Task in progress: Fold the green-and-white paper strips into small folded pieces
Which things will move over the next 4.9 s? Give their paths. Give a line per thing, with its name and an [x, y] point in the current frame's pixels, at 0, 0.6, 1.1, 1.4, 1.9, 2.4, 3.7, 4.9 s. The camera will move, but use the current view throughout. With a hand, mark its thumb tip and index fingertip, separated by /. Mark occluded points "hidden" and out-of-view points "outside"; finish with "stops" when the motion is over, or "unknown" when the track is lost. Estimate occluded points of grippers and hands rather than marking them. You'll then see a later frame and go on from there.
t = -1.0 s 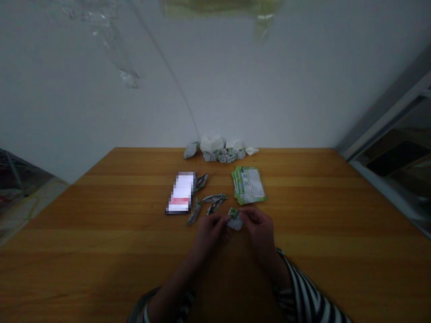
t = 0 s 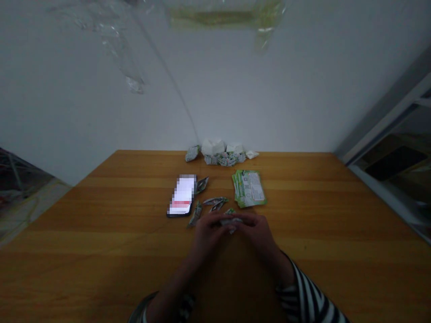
small folded green-and-white paper: [231, 222] [233, 217] [234, 216] [235, 217] [240, 219] stops
left hand: [231, 225]/[231, 217] [226, 216]/[224, 206] [226, 214]/[234, 223] [228, 218]/[235, 223] [235, 225]/[242, 231] [235, 223]/[241, 232] [230, 220]/[231, 233] [232, 217]/[231, 233]
right hand: [233, 224]/[231, 215] [237, 222]/[235, 210] [242, 219]/[239, 211] [242, 219]/[239, 213] [245, 215]/[244, 214] [245, 216]/[243, 215] [242, 216]/[240, 212] [244, 214]/[244, 208]

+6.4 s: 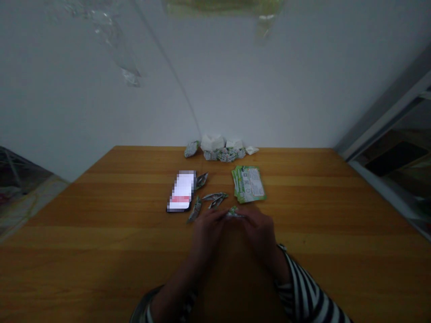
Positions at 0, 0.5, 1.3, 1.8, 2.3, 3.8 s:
small folded green-and-white paper: [233, 214] [235, 217] [233, 223] [230, 220] stops
left hand: [226, 217]/[231, 210] [224, 221]/[231, 218] [233, 223]/[234, 231] [230, 215]/[238, 225] [228, 227]/[237, 216] [226, 218]/[227, 221]
right hand: [240, 217]/[234, 213] [240, 216]/[236, 215] [237, 216]/[241, 225] [236, 217]/[239, 222] [230, 225]/[232, 221] [229, 225]/[227, 219]

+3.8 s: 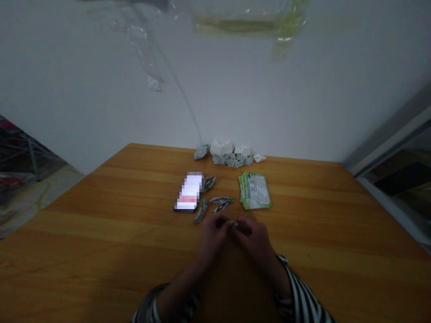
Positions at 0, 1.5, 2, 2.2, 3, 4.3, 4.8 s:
small folded green-and-white paper: [234, 224] [239, 222] [242, 218] [240, 221] [237, 222] hidden [229, 212]
left hand: [233, 221]/[233, 225] [232, 223]/[239, 218] [236, 226]/[235, 220] [236, 226]/[232, 229] [235, 226]/[230, 230] [214, 216]/[220, 201] [218, 211]/[218, 196]
right hand: [235, 230]/[233, 223] [245, 217]/[239, 217] [252, 213]/[250, 216] [243, 226]/[249, 222] [241, 226]/[237, 227] [254, 208]/[250, 197] [254, 206]/[249, 197]

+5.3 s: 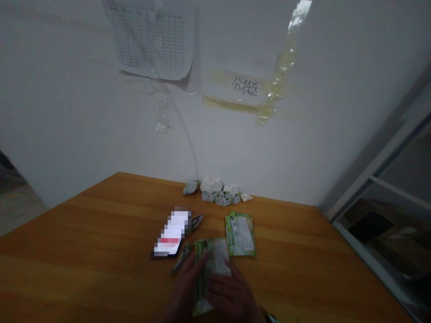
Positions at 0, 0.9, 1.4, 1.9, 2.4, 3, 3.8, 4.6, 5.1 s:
green-and-white printed paper sheet: [213, 272] [227, 261] [225, 264] [226, 265] [223, 264] [222, 277] [221, 281] [224, 273] [223, 260]
right hand: [217, 293]/[206, 294] [234, 263]/[232, 264] [233, 263]/[230, 268] [234, 262]/[230, 268] [235, 261]/[241, 248] [235, 270]/[226, 255] [230, 270]/[227, 283] [235, 266]/[234, 278] [234, 273]/[228, 260]

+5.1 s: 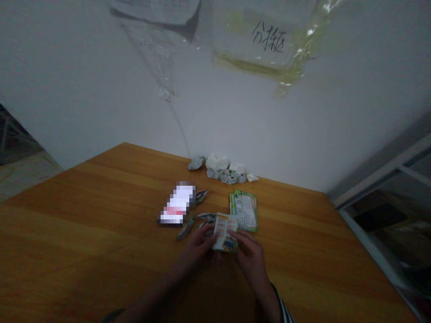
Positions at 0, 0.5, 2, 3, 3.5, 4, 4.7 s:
green-and-white printed paper sheet: [226, 233] [230, 241] [230, 236] [227, 258] [231, 250] [228, 244] [220, 258]
left hand: [219, 233]/[223, 226] [219, 246]/[226, 245] [221, 235]/[217, 240] [223, 239]/[221, 253] [224, 244]/[225, 256] unknown
right hand: [235, 246]/[230, 235] [234, 248]/[234, 238] [231, 241]/[232, 254] [232, 245]/[229, 260] [236, 243]/[233, 255] [234, 242]/[233, 228] [226, 266]/[223, 249]

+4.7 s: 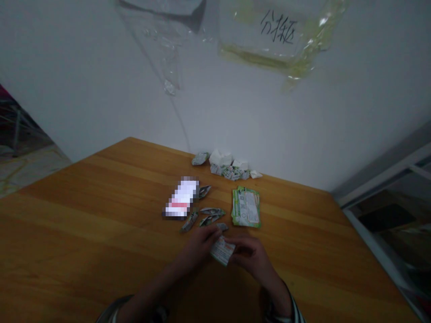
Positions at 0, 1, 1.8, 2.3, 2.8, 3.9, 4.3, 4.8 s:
green-and-white printed paper sheet: [223, 250] [227, 249] [225, 247] [228, 240] [231, 237] [227, 236] [235, 238] [232, 229]
left hand: [223, 233]/[224, 243] [226, 238]/[227, 225] [221, 235]/[222, 241] [225, 236]/[225, 232] [228, 232]/[232, 243] [225, 235]/[231, 228] [226, 235]/[233, 229] [223, 235]/[226, 231]
right hand: [228, 258]/[226, 242] [232, 239]/[232, 239] [224, 241]/[225, 248] [226, 239]/[226, 240] [238, 244]/[229, 242] [228, 246]/[223, 244] [229, 239]/[230, 244] [232, 238]/[232, 238]

